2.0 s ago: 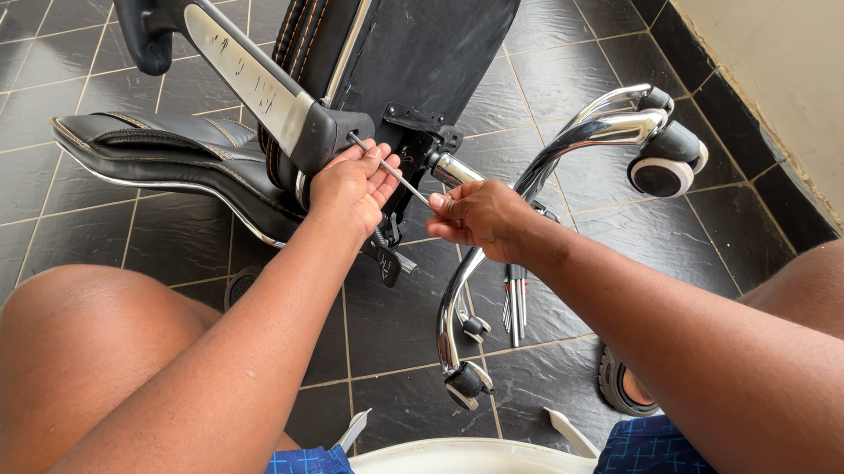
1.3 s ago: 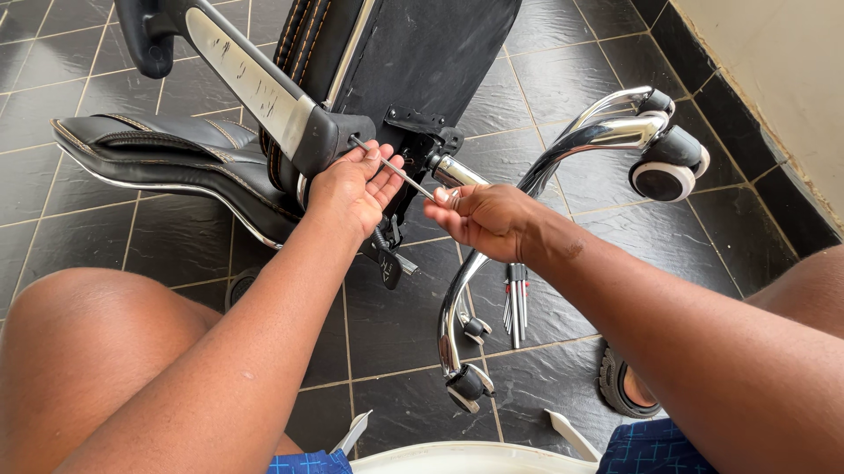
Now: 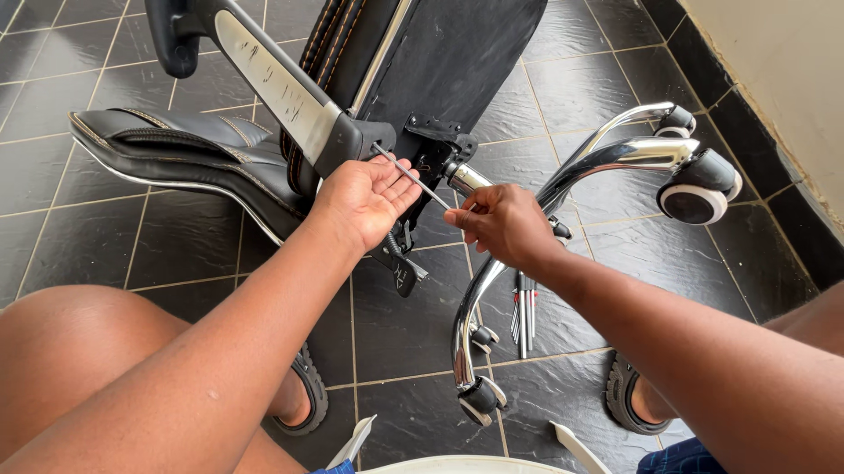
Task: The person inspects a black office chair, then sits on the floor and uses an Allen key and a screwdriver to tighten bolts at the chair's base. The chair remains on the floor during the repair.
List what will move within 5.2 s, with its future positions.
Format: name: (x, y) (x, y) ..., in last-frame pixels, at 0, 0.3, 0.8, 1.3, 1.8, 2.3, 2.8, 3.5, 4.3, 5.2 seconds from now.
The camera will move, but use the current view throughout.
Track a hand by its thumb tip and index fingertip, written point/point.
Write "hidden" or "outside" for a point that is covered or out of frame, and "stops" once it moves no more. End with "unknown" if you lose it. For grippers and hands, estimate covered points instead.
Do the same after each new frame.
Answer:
silver L-shaped Allen key: (414, 179) (417, 177) (413, 182) (422, 175) (459, 130) (473, 100) outside outside outside outside
left hand: (387, 165)/(396, 156) (388, 164)/(393, 153) (403, 166)/(405, 160) (414, 163)/(419, 159) (459, 134)/(479, 135) (475, 126)/(496, 125) outside/(476, 7) outside outside outside
right hand: (448, 218)/(466, 232) (459, 186)/(451, 219) (451, 209)/(451, 222) (468, 199)/(459, 209) (518, 168)/(494, 176) (516, 153)/(500, 158) outside/(479, 24) outside outside outside

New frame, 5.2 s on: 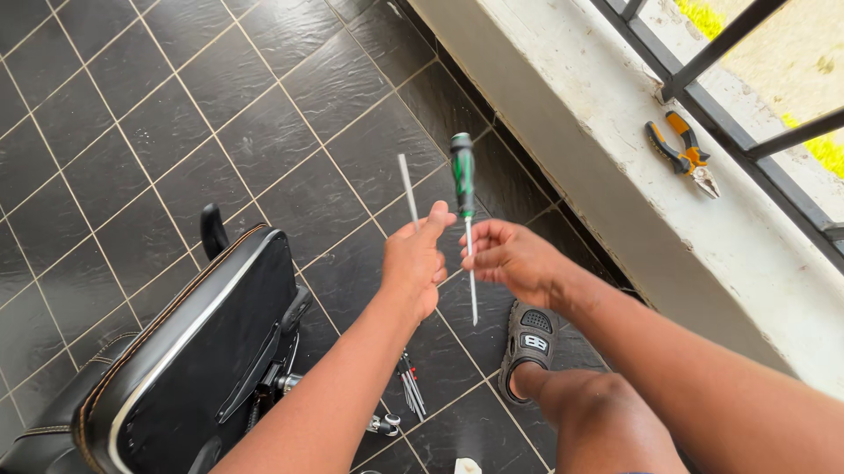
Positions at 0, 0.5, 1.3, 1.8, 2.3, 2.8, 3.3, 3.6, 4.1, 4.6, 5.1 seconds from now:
silver L-shaped Allen key: (410, 200) (196, 413) (249, 435) outside outside outside outside outside outside outside (327, 473)
green and black screwdriver handle: (463, 175) (285, 355) (308, 347) (310, 391) (322, 420) (341, 410) (342, 407) (339, 405) (336, 407) (339, 404) (359, 396)
thin metal screwdriver shaft: (471, 273) outside outside outside outside outside outside outside outside outside (421, 460)
left hand: (442, 207)/(450, 221) (234, 429)/(253, 412) (281, 444)/(293, 423) outside outside outside outside outside/(348, 471) outside/(344, 468) outside (363, 470)/(364, 468)
right hand: (469, 261)/(468, 243) (268, 470)/(276, 459) (304, 451)/(309, 447) outside outside outside outside outside outside outside/(390, 462) (439, 410)/(442, 406)

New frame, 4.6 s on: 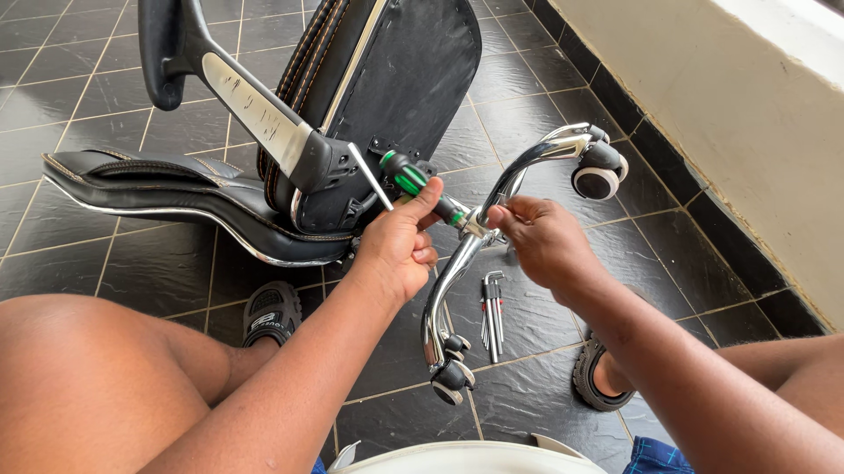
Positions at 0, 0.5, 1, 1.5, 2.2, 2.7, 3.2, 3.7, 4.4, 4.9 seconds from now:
silver L-shaped Allen key: (373, 180) (401, 183) (413, 199) (423, 210) (431, 193) (419, 167) (405, 137) (378, 126) (428, 151) (414, 159)
green and black screwdriver handle: (419, 186) (440, 202) (445, 218) (456, 231) (466, 217) (469, 203) (521, 149) (510, 159) (537, 127) (543, 130)
thin metal screwdriver shaft: (538, 280) (518, 275) (520, 318) (511, 306) (479, 280) hidden hidden hidden hidden hidden
left hand: (433, 179)/(427, 199) (455, 201)/(446, 216) (461, 218)/(452, 232) (467, 227)/(461, 245) (470, 207)/(461, 238) (477, 219)/(472, 214) (384, 143)/(411, 147) (380, 131)/(400, 114) (411, 163)/(419, 153) (394, 169)/(406, 163)
right hand: (488, 208)/(491, 223) (542, 259)/(542, 266) (548, 304)/(545, 309) (539, 300)/(530, 304) (496, 265)/(496, 274) (476, 180)/(464, 199) (546, 131)/(536, 140) (537, 138)/(524, 147) (575, 109)/(566, 119) (574, 108)/(575, 94)

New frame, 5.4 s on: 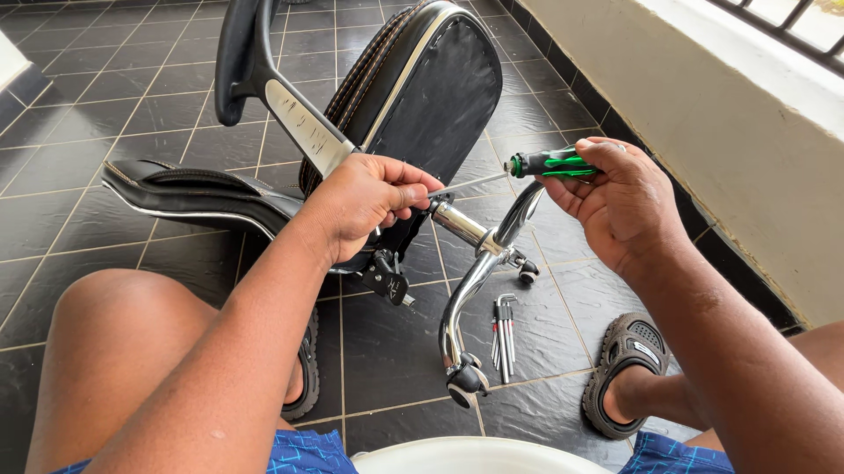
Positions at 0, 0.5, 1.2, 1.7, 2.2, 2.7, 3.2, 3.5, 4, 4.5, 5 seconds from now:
silver L-shaped Allen key: (448, 190) (446, 196) (440, 182) (444, 177) (432, 197) (429, 174) (433, 156) (430, 165) (432, 167) (457, 128) (470, 122)
green and black screwdriver handle: (557, 163) (549, 174) (517, 176) (519, 172) (507, 207) (496, 202) (497, 200) (498, 202) (500, 200) (502, 191) (503, 187)
left hand: (427, 194)/(436, 191) (429, 201)/(439, 197) (421, 171)/(442, 182) (425, 174)/(445, 179) (413, 187)/(426, 197) (406, 174)/(413, 163) (396, 180)/(407, 166) (372, 166)/(393, 163) (283, 157)/(368, 155) (275, 161)/(353, 203) (271, 166)/(350, 201)
right hand: (588, 143)/(581, 142) (576, 155)/(574, 145) (563, 156)/(548, 167) (567, 157)/(547, 163) (534, 226)/(533, 191) (543, 191)/(526, 203) (544, 196)/(527, 209) (545, 192)/(531, 209) (546, 188)/(533, 205) (534, 197)/(522, 206) (532, 196)/(522, 201)

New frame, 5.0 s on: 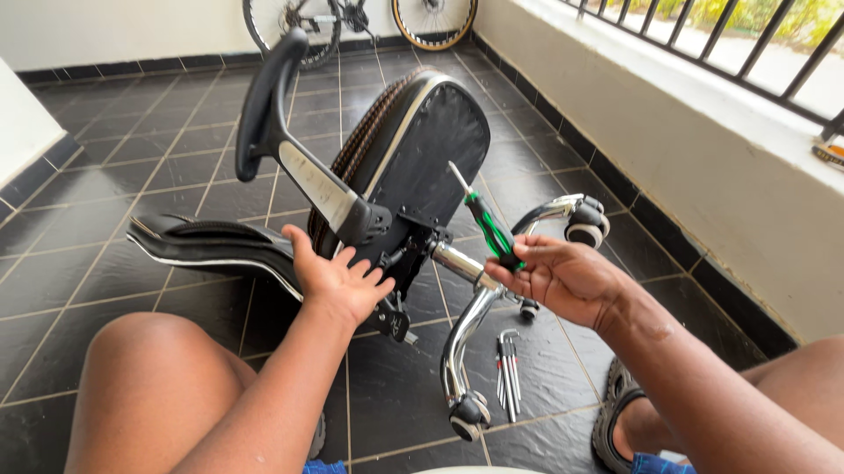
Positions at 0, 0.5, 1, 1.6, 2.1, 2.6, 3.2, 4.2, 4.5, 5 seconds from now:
silver L-shaped Allen key: (459, 178) (470, 170) (422, 217) (418, 245) (414, 241) (435, 230) (443, 235) (463, 226) stops
green and black screwdriver handle: (493, 233) (498, 229) (454, 268) (438, 287) (433, 281) (445, 277) (451, 284) (463, 278) stops
black office chair: (396, 207) (396, 207) (396, 207) (396, 207) (396, 207) (400, 213) (399, 215) (405, 219) stops
left hand: (281, 228)/(354, 253) (280, 226)/(355, 245) (397, 233)/(423, 242) (430, 265)/(428, 259) (419, 257)/(423, 263) (340, 234)/(347, 250) (366, 244)/(332, 255) (399, 265)/(355, 250) (404, 263)/(348, 247) (402, 260)/(357, 250)
right hand: (521, 240)/(512, 245) (522, 243)/(509, 244) (481, 279)/(473, 279) (434, 299)/(441, 289) (428, 289)/(432, 272) (438, 280)/(443, 268) (444, 283)/(446, 270) (458, 274)/(464, 263) stops

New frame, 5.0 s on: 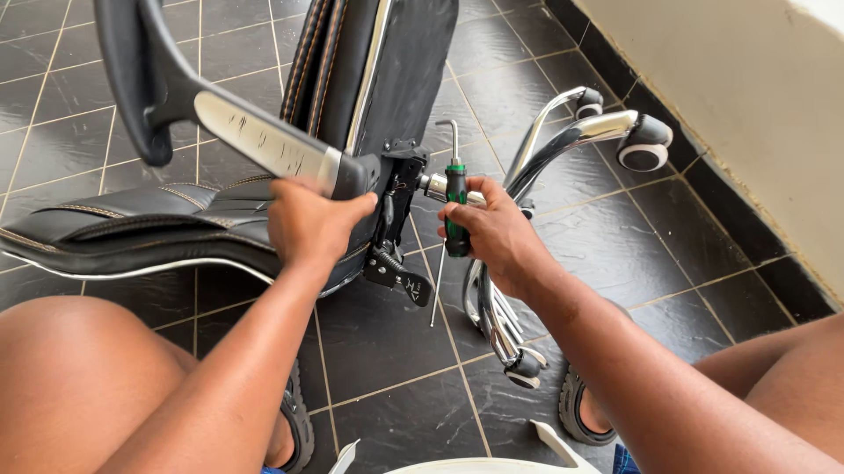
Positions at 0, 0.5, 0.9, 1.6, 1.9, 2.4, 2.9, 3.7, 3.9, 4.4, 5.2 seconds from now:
silver L-shaped Allen key: (454, 140) (438, 142) (425, 155) (394, 176) (396, 173) (403, 170) (420, 195) (458, 196) (444, 196) (433, 181) (428, 188)
green and black screwdriver handle: (456, 209) (432, 209) (423, 217) (424, 239) (431, 238) (434, 242) (490, 271) (517, 226) (516, 219) (507, 219) (508, 218)
black office chair: (373, 145) (377, 124) (381, 126) (376, 138) stops
left hand: (369, 198)/(307, 192) (358, 174)/(259, 144) (346, 191)/(310, 159) (384, 184)/(397, 180) (397, 176)/(401, 173) (409, 177)/(422, 174) (397, 161)/(408, 159) (462, 214)/(470, 205) (421, 194)/(411, 199) (430, 180)/(440, 180) (427, 186)/(428, 187)
right hand: (447, 207)/(454, 190) (430, 206)/(431, 183) (430, 208)/(418, 180) (412, 195)/(392, 193) (417, 198)/(399, 191) (420, 192)/(402, 192) (453, 245)/(446, 236) (475, 209)/(475, 213) (479, 202)/(482, 199) (471, 206)/(478, 207) (471, 204)/(476, 206)

